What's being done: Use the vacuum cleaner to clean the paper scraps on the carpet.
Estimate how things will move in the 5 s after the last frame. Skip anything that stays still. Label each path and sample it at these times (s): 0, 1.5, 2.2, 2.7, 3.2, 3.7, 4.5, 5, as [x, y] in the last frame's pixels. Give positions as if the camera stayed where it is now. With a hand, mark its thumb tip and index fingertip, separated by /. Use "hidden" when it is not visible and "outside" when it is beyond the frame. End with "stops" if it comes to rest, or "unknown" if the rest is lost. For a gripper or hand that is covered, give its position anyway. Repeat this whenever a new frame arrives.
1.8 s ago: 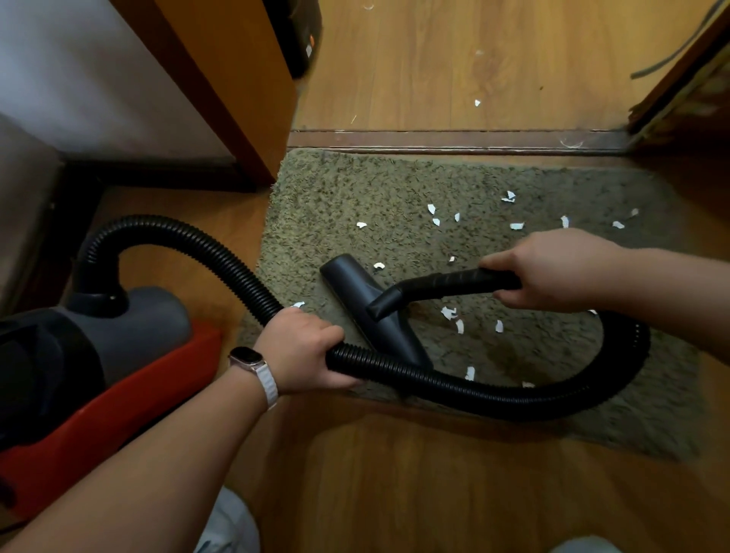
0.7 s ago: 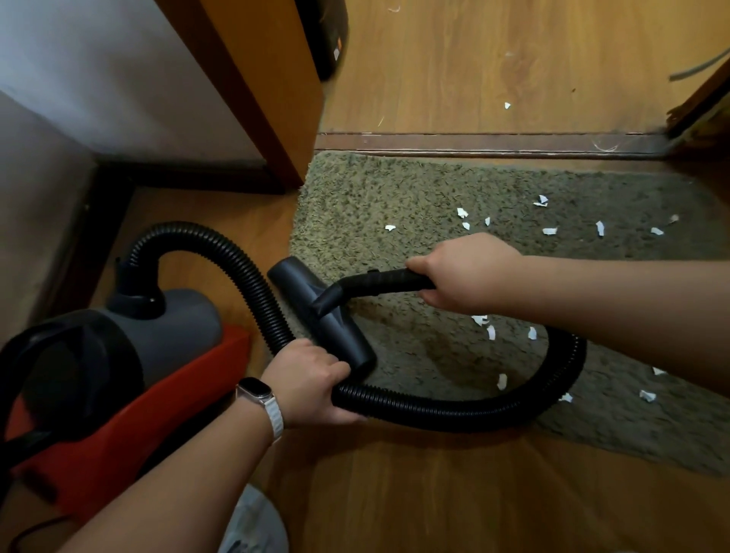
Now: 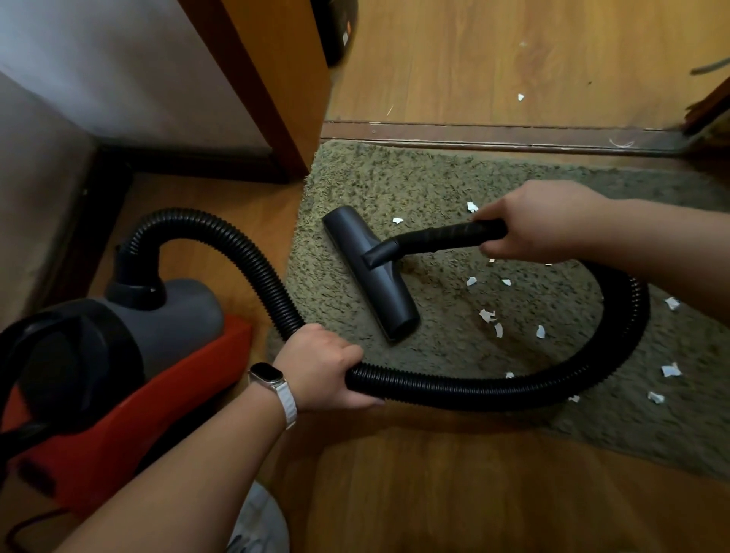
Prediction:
black vacuum floor nozzle with handle: [373, 265] [392, 211] [492, 208] [520, 213] [457, 217] [419, 218] [493, 216] [498, 219]
black ribbed vacuum hose: [382, 382] [396, 374] [441, 329] [446, 341] [438, 346] [438, 344] [460, 340] [460, 347]
left hand: [385, 395]/[345, 371] [408, 389]/[361, 366] [446, 344]/[399, 319] [453, 357]/[406, 331] [445, 360]/[400, 334] [452, 360]/[400, 336] [471, 356]/[420, 329] [470, 363]/[421, 334]
right hand: [482, 240]/[478, 233] [492, 214]/[496, 210] [608, 228]/[617, 223] [642, 235]/[649, 230] [577, 229]/[580, 222] [521, 217]/[532, 209] [611, 228]/[617, 221] [614, 241]/[618, 233]

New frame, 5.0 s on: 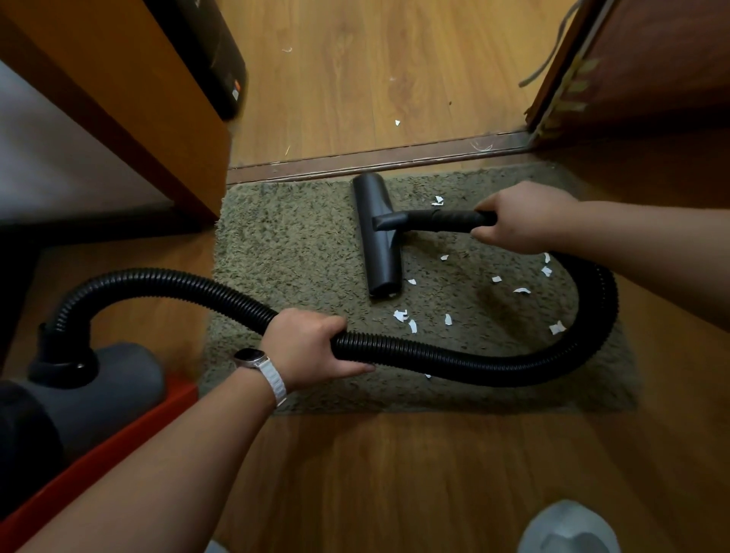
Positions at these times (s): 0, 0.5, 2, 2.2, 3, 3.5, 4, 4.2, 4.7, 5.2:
black vacuum floor nozzle with handle: [380, 229] [362, 237] [437, 194] [410, 213] [396, 234] [393, 239] [397, 261] [384, 266] [428, 267] [411, 303]
black ribbed vacuum hose: [365, 348] [362, 354] [366, 344] [365, 348] [372, 362] [393, 386] [389, 348] [382, 352] [387, 377] [391, 383]
left hand: [374, 360]/[330, 345] [369, 367]/[326, 351] [376, 357]/[331, 342] [373, 361]/[330, 345] [370, 372]/[341, 349] [394, 394]/[371, 367] [393, 365]/[364, 337] [383, 367]/[354, 337] [382, 392]/[358, 365] [389, 397]/[362, 364]
right hand: [470, 230]/[476, 222] [458, 233]/[459, 222] [528, 218]/[541, 217] [505, 225]/[516, 225] [495, 243]/[500, 239] [494, 246]/[496, 240] [509, 254]/[506, 245] [493, 258]/[499, 255] [553, 294]/[567, 289] [519, 326]/[530, 322]

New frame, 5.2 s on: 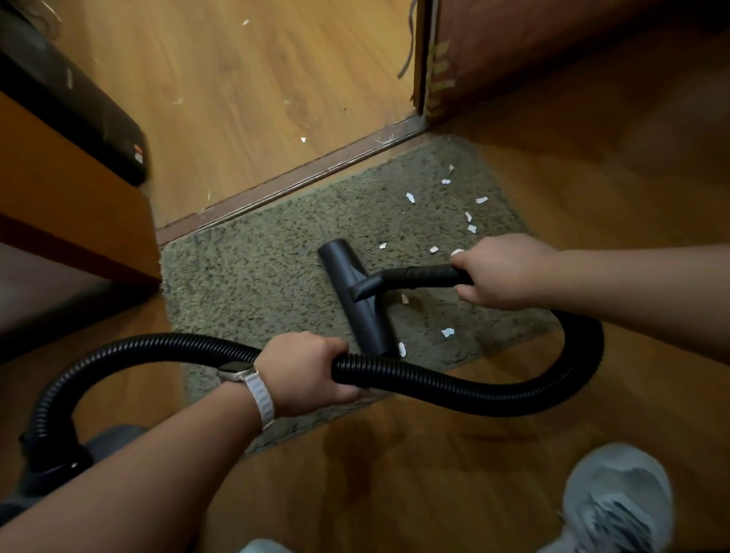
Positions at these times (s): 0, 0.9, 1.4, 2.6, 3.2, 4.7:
black vacuum floor nozzle with handle: [360, 295] [363, 257] [330, 277] [399, 241] [418, 201] [455, 170]
black ribbed vacuum hose: [365, 371] [358, 369] [354, 367] [369, 350] [385, 304] [403, 299]
left hand: [367, 383]/[335, 363] [364, 384]/[327, 365] [361, 384]/[323, 365] [376, 366]/[335, 354] [394, 314]/[354, 304] [412, 310]/[374, 301]
right hand: [455, 282]/[463, 276] [455, 248]/[465, 246] [411, 250]/[419, 245] [494, 233]/[505, 230] [517, 209]/[527, 201] [553, 190]/[564, 189]

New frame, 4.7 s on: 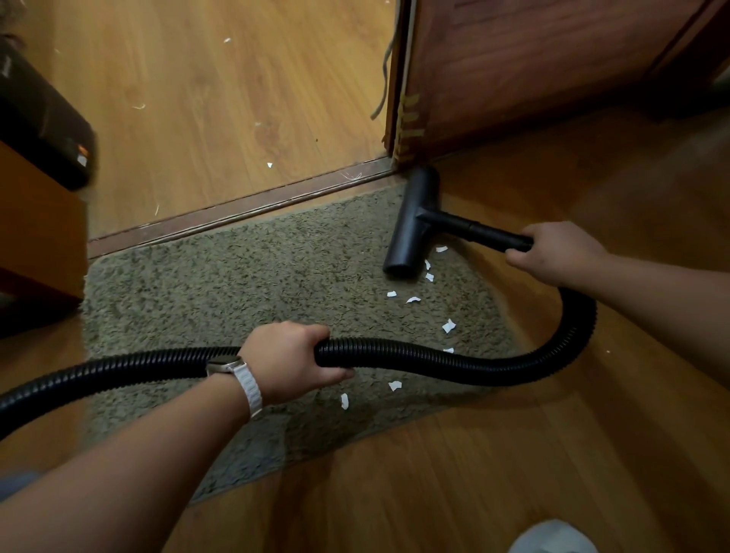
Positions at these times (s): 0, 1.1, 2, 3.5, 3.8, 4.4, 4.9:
black vacuum floor nozzle with handle: [416, 220] [450, 258] [437, 256] [409, 303] [394, 350] [346, 373] [370, 342]
black ribbed vacuum hose: [347, 352] [356, 366] [356, 366] [359, 399] [357, 440] [339, 475] [347, 464]
left hand: [355, 366]/[315, 351] [366, 383]/[325, 360] [363, 381]/[321, 361] [359, 412]/[329, 385] [352, 452]/[331, 415] [334, 490]/[314, 450] [343, 483]/[316, 443]
right hand: [507, 253]/[518, 253] [547, 298]/[562, 300] [538, 291]/[551, 289] [530, 319]/[535, 320] [517, 360]/[518, 357] [462, 366]/[460, 352] [494, 344]/[493, 337]

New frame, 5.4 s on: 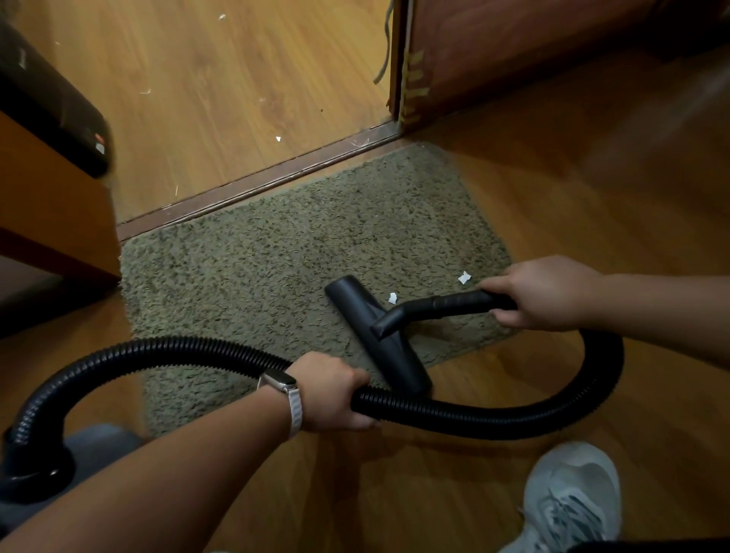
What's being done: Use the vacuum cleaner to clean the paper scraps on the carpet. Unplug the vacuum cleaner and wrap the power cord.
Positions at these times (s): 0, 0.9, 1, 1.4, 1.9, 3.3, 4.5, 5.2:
black vacuum floor nozzle with handle: [381, 331] [388, 286] [404, 275] [457, 259] [446, 290] [275, 249] [210, 258] [210, 258]
black ribbed vacuum hose: [381, 404] [383, 384] [385, 378] [397, 360] [402, 366] [250, 345] outside outside
left hand: [377, 416]/[353, 386] [380, 396]/[354, 367] [382, 391]/[354, 364] [396, 371]/[369, 347] [401, 376]/[377, 348] [251, 357]/[225, 338] [18, 415]/[26, 379] outside
right hand: [490, 311]/[487, 301] [495, 280]/[499, 277] [514, 272]/[515, 269] [583, 279]/[583, 274] [571, 305]/[569, 301] [366, 251]/[376, 245] [140, 342]/[118, 303] outside

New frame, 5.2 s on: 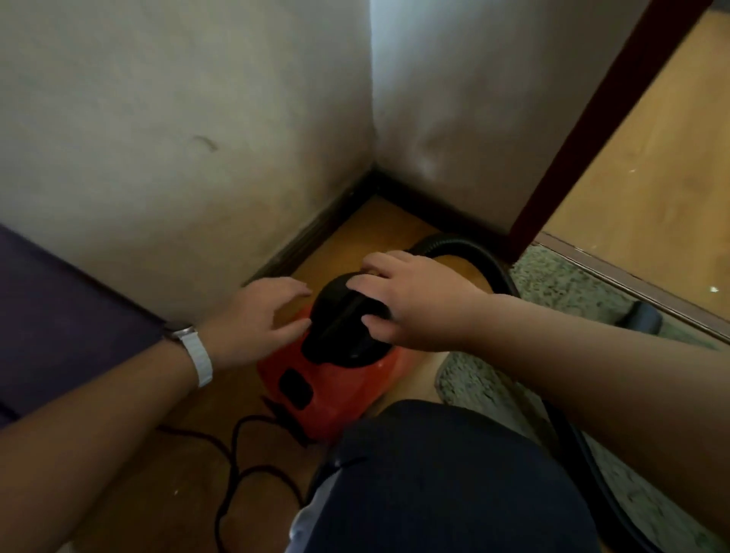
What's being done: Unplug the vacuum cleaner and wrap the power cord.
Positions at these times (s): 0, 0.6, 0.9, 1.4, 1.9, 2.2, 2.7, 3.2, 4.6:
black power cord with plug: [194, 434] [194, 434] [194, 434] [194, 434] [194, 434] [194, 434] [194, 434] outside [197, 310]
left hand: [314, 321]/[311, 291] [310, 383]/[310, 306] [321, 372]/[323, 308] [304, 375]/[296, 339] [166, 440]/[153, 380] outside unknown
right hand: [361, 318]/[348, 283] [322, 344]/[325, 319] [334, 336]/[331, 312] [337, 336]/[333, 314] [288, 329]/[269, 295] [78, 338]/[74, 301] outside outside [24, 275]/[54, 317]

